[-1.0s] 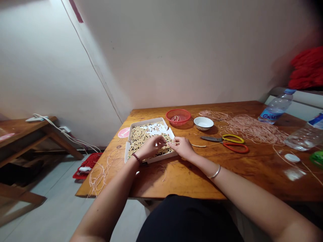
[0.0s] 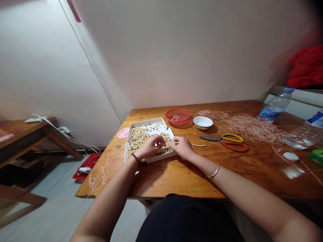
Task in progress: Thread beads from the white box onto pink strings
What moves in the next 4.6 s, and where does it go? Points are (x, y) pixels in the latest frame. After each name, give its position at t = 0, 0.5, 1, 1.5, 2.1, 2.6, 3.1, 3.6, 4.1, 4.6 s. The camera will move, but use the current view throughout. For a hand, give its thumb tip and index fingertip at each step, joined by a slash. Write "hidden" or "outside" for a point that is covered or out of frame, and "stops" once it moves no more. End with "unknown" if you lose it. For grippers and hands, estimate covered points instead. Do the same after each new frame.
right hand: (168, 143)/(175, 146) (169, 143)/(175, 146) (168, 142)/(175, 146) (168, 143)/(174, 147) (170, 140)/(174, 146) (171, 139)/(174, 144) (168, 140)/(168, 143) (172, 138)/(174, 143) (169, 143)/(173, 146) (168, 143)/(173, 146)

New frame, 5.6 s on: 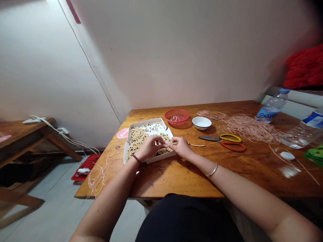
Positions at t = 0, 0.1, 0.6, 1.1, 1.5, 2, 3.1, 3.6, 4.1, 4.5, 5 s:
pink string with beads: (166, 143) (166, 143) (166, 143) (165, 142) (165, 142) (165, 142) (170, 138) (170, 138) (169, 140) stops
left hand: (168, 146)/(164, 146) (167, 146)/(164, 146) (167, 146)/(165, 145) (166, 148)/(164, 142) (166, 148)/(163, 143) (167, 147)/(164, 143) (167, 140)/(166, 140) (168, 141)/(165, 136) (168, 142)/(165, 138) stops
right hand: (166, 143)/(171, 146) (166, 142)/(172, 146) (167, 142)/(172, 146) (166, 143)/(172, 146) (166, 143)/(172, 146) (165, 145)/(170, 147) (173, 138)/(174, 141) (171, 137)/(174, 141) (168, 140)/(173, 142) stops

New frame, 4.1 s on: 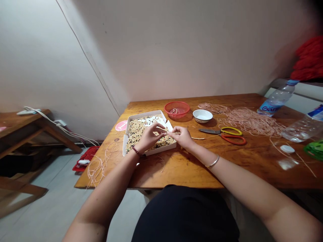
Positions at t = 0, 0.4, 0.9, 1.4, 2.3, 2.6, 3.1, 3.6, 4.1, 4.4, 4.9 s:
left hand: (168, 134)/(165, 130) (167, 135)/(165, 131) (167, 135)/(165, 132) (168, 135)/(165, 131) (167, 136)/(165, 132) (168, 136)/(165, 134) (167, 135)/(166, 131) (165, 143)/(163, 141) (164, 139)/(164, 139) (165, 138)/(166, 138) (167, 139)/(165, 138)
right hand: (167, 132)/(172, 135) (168, 133)/(172, 135) (168, 133)/(172, 136) (168, 133)/(172, 136) (168, 133)/(171, 136) (170, 130)/(168, 135) (166, 133)/(166, 136) (170, 131)/(169, 134) (169, 135)/(169, 137) stops

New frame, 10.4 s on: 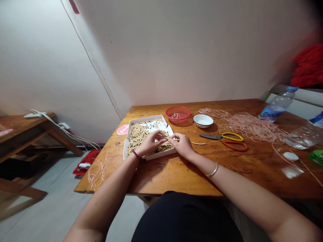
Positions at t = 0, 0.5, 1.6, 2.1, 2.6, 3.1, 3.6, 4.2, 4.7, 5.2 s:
pink string with beads: (168, 138) (169, 138) (169, 134) (169, 132) (167, 135) (166, 133) (168, 134) (169, 135) (170, 135) (172, 132)
left hand: (168, 141)/(165, 138) (167, 140)/(166, 139) (165, 134)/(164, 136) (162, 130)/(161, 134) (167, 138)/(166, 140) (162, 131)/(161, 133) (165, 137)/(164, 138) (165, 139)/(164, 140) (164, 143)/(163, 144) (165, 139)/(167, 140)
right hand: (170, 139)/(170, 141) (170, 140)/(170, 142) (172, 131)/(171, 136) (174, 133)/(175, 132) (167, 137)/(169, 136) (168, 134)/(168, 140) (169, 133)/(167, 139) (169, 133)/(168, 139) (170, 132)/(171, 138) (174, 130)/(173, 133)

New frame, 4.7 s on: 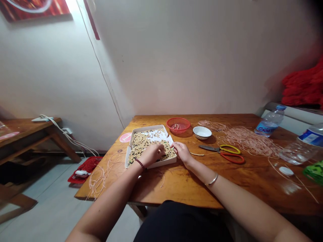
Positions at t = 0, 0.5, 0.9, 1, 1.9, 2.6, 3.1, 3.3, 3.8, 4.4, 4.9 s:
left hand: (166, 153)/(164, 153) (167, 149)/(168, 150) (169, 150)/(171, 150) (169, 150)/(171, 150) (168, 151)/(170, 151) (169, 152)/(171, 150) (169, 150)/(169, 149) (169, 151)/(169, 149) (169, 150)/(167, 147) stops
right hand: (172, 142)/(172, 148) (175, 140)/(174, 143) (173, 142)/(171, 142) (173, 142)/(171, 143) (173, 143)/(172, 143) (174, 142)/(172, 142) (173, 142)/(172, 143) (173, 143)/(172, 143) (175, 140)/(174, 143) (177, 140)/(180, 144) (178, 140)/(182, 144)

